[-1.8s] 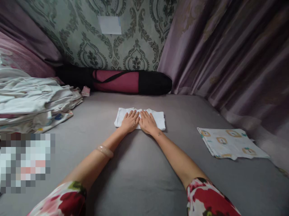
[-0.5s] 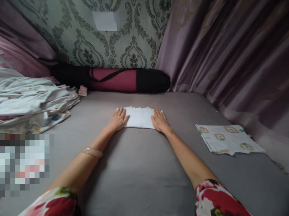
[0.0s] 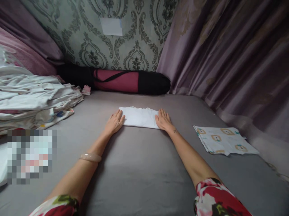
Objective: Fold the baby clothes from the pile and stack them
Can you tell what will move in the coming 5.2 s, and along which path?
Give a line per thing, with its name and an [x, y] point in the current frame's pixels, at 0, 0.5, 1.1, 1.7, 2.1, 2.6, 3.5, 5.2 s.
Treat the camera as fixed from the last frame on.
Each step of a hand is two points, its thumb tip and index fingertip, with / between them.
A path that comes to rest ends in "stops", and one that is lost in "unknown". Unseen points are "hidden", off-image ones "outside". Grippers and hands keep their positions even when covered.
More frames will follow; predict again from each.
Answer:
left hand: [124, 116]/[122, 111] [121, 117]/[122, 112] [119, 116]/[122, 112] [117, 117]/[121, 111] [117, 116]/[121, 111] [116, 115]/[119, 110] [121, 113]/[123, 110] unknown
right hand: [156, 115]/[159, 110] [153, 116]/[155, 111] [144, 114]/[145, 110] [135, 113]/[137, 108] [130, 114]/[132, 108] [123, 114]/[126, 108] [136, 113]/[138, 107] [157, 112]/[156, 111]

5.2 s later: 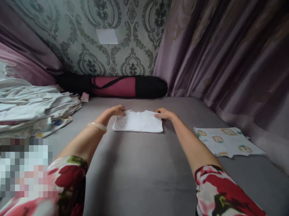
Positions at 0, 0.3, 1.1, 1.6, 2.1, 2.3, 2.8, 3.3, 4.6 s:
folded plain white baby shirt: [139, 122] [140, 114] [142, 136] stops
right hand: [155, 116]/[155, 115] [160, 109]/[160, 109] [169, 142]/[160, 140] [139, 130]/[139, 122] [146, 128]/[146, 120] [146, 130]/[147, 122] [155, 129]/[158, 122] [153, 128]/[156, 121] [128, 129]/[130, 122]

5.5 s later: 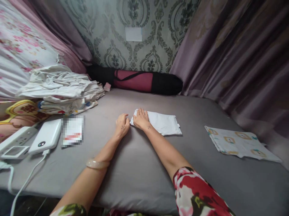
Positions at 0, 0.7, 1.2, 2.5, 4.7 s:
folded plain white baby shirt: [157, 123] [157, 123] [157, 123] [157, 123] [247, 141]
left hand: [128, 119]/[129, 115] [134, 118]/[135, 114] [159, 123]/[158, 116] [135, 114]/[132, 114] [233, 133]/[225, 133]
right hand: [133, 115]/[138, 109] [147, 114]/[150, 108] [162, 122]/[162, 115] [183, 122]/[180, 123] [284, 142]/[279, 142]

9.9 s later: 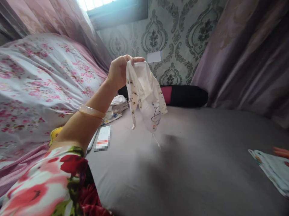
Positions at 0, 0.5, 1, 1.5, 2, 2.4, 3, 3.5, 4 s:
baby shirt with hippo print and ties: [145, 96] [169, 128] [176, 134] [184, 146] [188, 150] [189, 151] [196, 148] [196, 142] [184, 142]
left hand: [128, 64]/[135, 64] [173, 80]/[168, 89] [172, 92]/[169, 99] [187, 128]/[187, 122] [196, 131]/[189, 133] [195, 133]/[188, 135] [190, 148]/[182, 143] [175, 132]/[175, 128] [167, 122]/[164, 121]

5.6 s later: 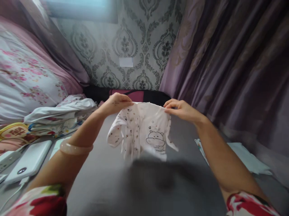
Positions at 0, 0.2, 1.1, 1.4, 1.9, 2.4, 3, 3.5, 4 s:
baby shirt with hippo print and ties: [141, 129] [144, 122] [145, 114] [146, 116] [140, 125] [134, 180] [141, 155] [142, 139] [142, 140]
left hand: [134, 105]/[132, 107] [132, 109]/[129, 111] [134, 101]/[133, 103] [134, 98]/[133, 99] unknown

